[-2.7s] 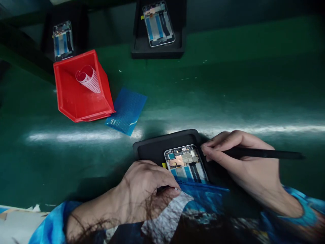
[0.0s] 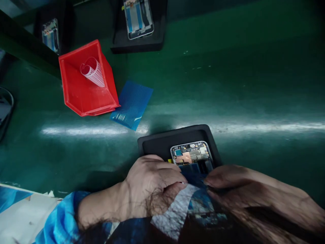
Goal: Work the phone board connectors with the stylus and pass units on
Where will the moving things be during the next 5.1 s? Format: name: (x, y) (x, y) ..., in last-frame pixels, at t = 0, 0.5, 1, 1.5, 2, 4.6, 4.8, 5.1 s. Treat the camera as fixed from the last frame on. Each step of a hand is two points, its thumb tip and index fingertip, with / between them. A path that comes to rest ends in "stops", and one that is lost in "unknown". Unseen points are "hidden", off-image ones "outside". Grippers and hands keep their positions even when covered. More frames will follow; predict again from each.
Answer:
black stylus: hidden hidden (269, 203) (288, 161) (291, 168) hidden outside (231, 174)
black tray with open phone: hidden hidden hidden hidden hidden outside (281, 139) (181, 155)
white sheet and blue plastic film: (180, 205) (179, 204) (179, 204) (182, 200) (182, 201) hidden (178, 217) (180, 232)
left hand: (186, 186)/(186, 190) (185, 186)/(186, 188) (185, 186)/(185, 188) (181, 184)/(185, 188) (180, 182)/(184, 187) unknown

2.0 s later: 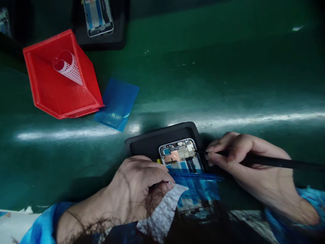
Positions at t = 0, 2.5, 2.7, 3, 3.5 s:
black stylus: (267, 161) hidden outside (216, 170) (267, 225)
black tray with open phone: hidden outside (257, 132) (170, 154) (170, 153)
white sheet and blue plastic film: (171, 203) hidden (168, 221) (169, 239) (169, 213)
right hand: (210, 155)/(234, 167) outside (298, 103)/(301, 91) (207, 157)/(203, 133) (262, 230)/(240, 215)

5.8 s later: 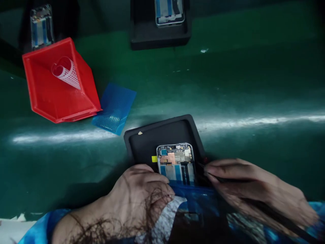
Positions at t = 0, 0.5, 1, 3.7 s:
black stylus: hidden hidden (243, 195) (263, 218)
white sheet and blue plastic film: hidden (174, 210) (174, 210) (170, 215)

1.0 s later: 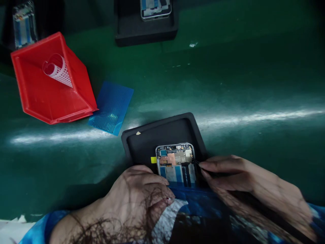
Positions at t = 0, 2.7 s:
black stylus: (249, 201) (272, 227)
white sheet and blue plastic film: (174, 214) (169, 220)
left hand: (170, 199)/(170, 207) (172, 197)/(175, 198)
right hand: (215, 179)/(210, 191) (218, 210)/(237, 228)

